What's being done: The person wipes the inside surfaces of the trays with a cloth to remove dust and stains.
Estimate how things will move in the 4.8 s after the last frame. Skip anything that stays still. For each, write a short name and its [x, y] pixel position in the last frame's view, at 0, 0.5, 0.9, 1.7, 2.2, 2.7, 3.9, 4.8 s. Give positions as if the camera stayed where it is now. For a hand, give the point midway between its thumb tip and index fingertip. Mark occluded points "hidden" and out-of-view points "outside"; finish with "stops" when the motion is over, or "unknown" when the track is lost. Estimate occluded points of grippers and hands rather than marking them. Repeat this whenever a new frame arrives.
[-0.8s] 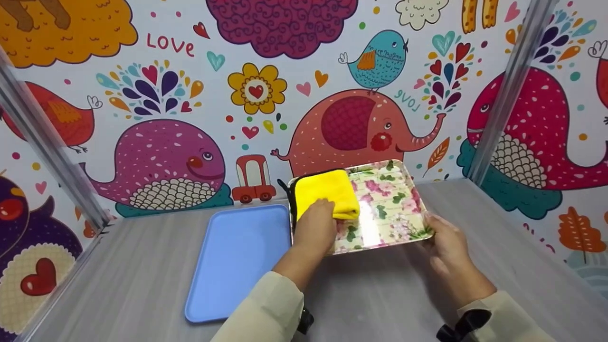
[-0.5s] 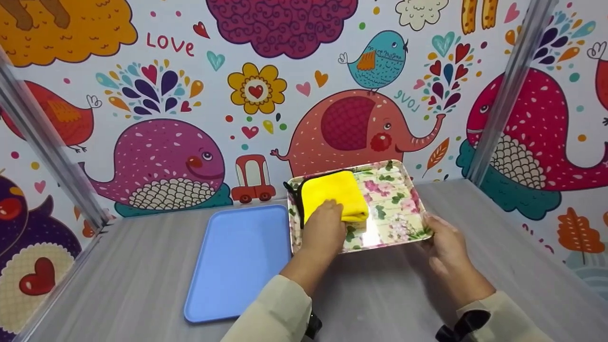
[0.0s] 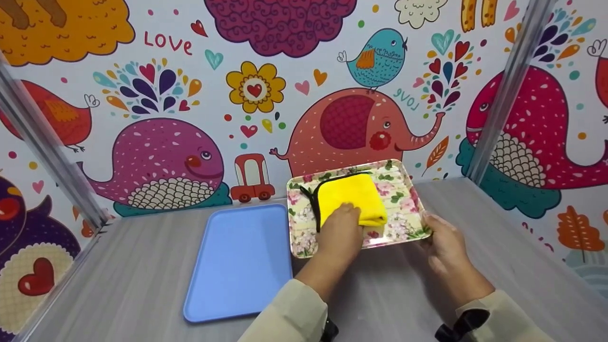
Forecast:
yellow cloth with black trim: [351, 200] [372, 206] [387, 213] [385, 211] [364, 199] [338, 193] [307, 187] [328, 183]
left hand: [360, 221] [382, 227] [398, 235] [382, 237] [359, 225] [340, 220] [315, 208] [343, 206]

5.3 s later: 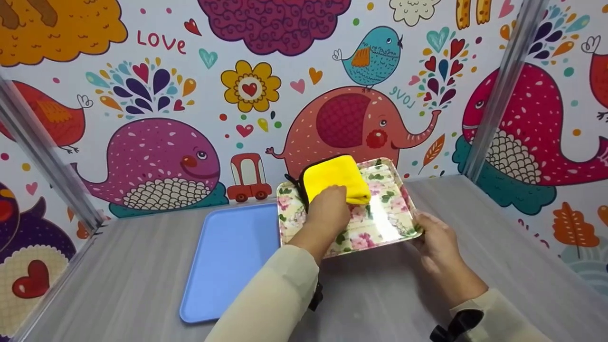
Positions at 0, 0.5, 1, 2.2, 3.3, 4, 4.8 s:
floral patterned tray: [347, 207] [344, 208] [343, 209] [345, 209] [352, 206] [366, 200] [391, 213]
yellow cloth with black trim: [334, 181] [347, 183] [360, 188] [368, 214] [332, 228] [321, 225] [323, 237]
left hand: [347, 205] [359, 205] [369, 208] [370, 240] [335, 251] [323, 247] [316, 238]
right hand: [412, 214] [412, 214] [410, 214] [413, 214] [420, 212] [431, 208] [451, 220]

